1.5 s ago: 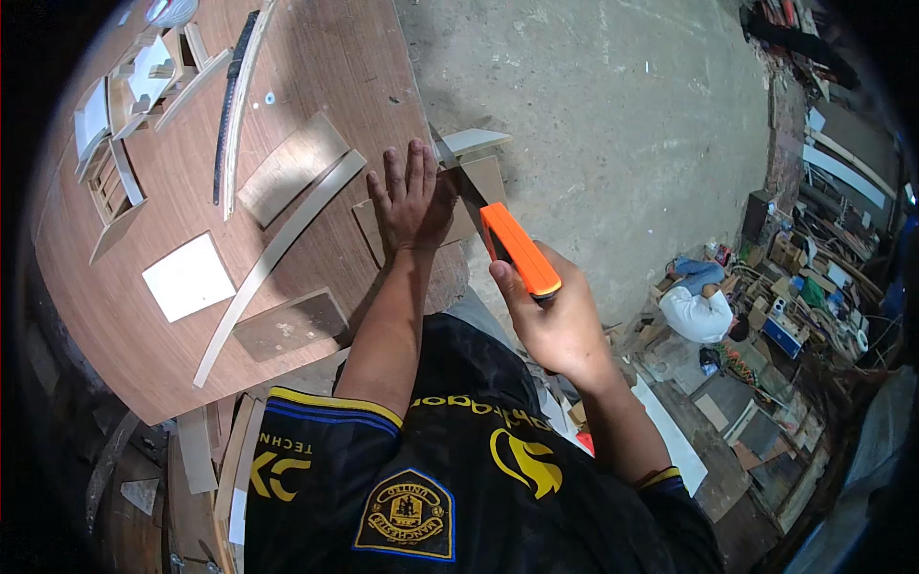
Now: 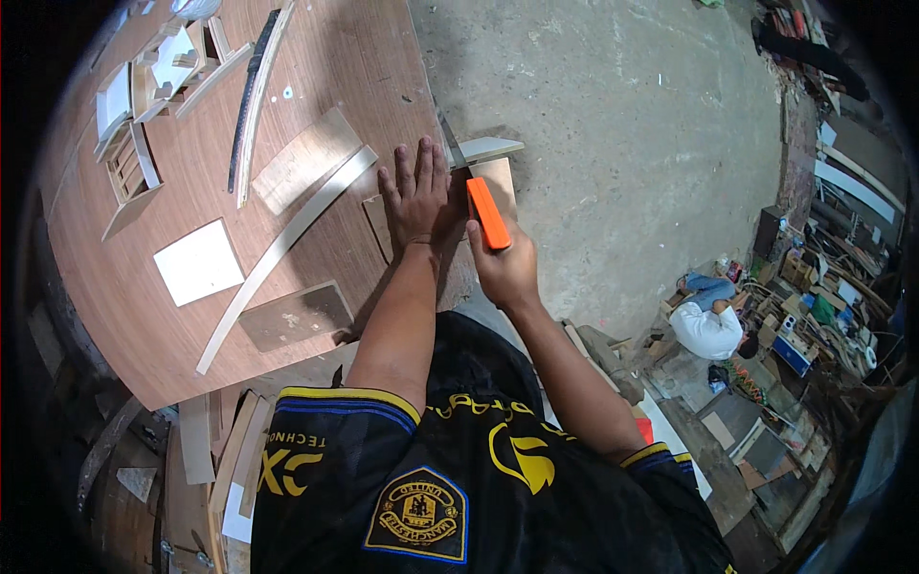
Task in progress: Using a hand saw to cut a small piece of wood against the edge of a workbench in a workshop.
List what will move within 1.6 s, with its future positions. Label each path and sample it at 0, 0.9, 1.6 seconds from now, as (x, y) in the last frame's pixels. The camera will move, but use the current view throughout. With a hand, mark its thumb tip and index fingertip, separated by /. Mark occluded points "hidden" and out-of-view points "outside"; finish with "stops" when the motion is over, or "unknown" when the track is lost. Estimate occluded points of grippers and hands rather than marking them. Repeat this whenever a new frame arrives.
hand saw with orange handle: (478, 194) (475, 225) (475, 238)
left hand: (447, 178)/(434, 145) (424, 175)/(429, 140) (411, 183)/(419, 142)
right hand: (472, 221)/(482, 227) (469, 275)/(480, 272) (469, 286)/(481, 279)

